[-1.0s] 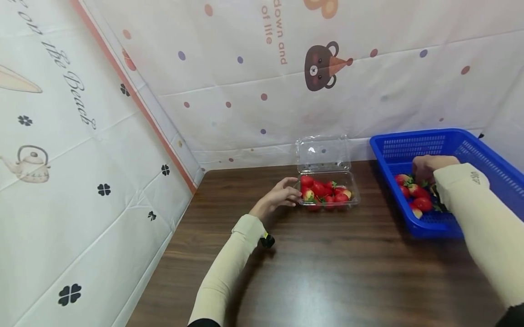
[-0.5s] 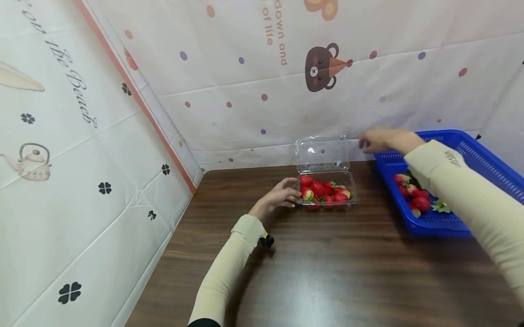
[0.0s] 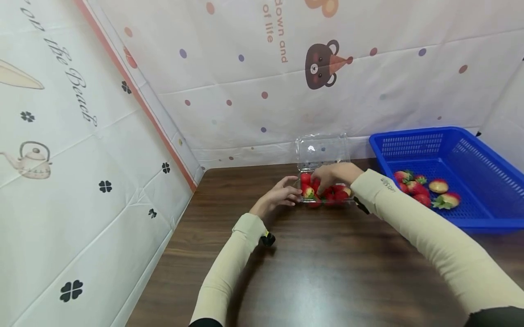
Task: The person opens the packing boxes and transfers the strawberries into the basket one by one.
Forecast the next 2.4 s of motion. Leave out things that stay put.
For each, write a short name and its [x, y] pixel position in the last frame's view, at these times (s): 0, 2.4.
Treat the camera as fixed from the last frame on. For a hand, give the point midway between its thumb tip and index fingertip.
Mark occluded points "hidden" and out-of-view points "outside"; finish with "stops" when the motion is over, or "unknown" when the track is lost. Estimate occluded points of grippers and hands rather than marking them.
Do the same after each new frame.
right hand: [319, 189] [382, 143]

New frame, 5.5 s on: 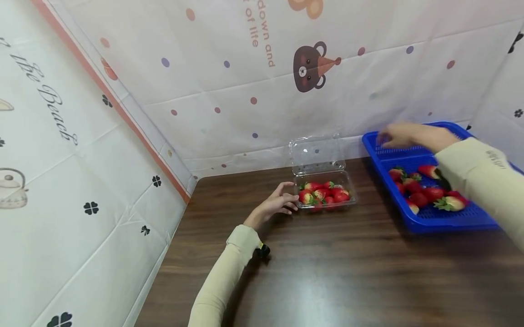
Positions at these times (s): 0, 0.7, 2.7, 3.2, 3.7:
red strawberry with pale shoulder: [306, 197] [305, 198] [433, 174] hidden hidden

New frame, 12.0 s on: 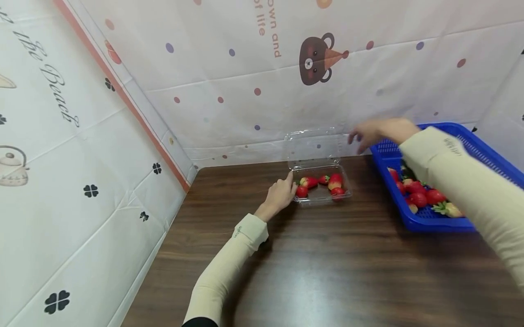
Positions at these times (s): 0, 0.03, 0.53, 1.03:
right hand: [360, 149] [353, 152] [327, 182] [329, 187]

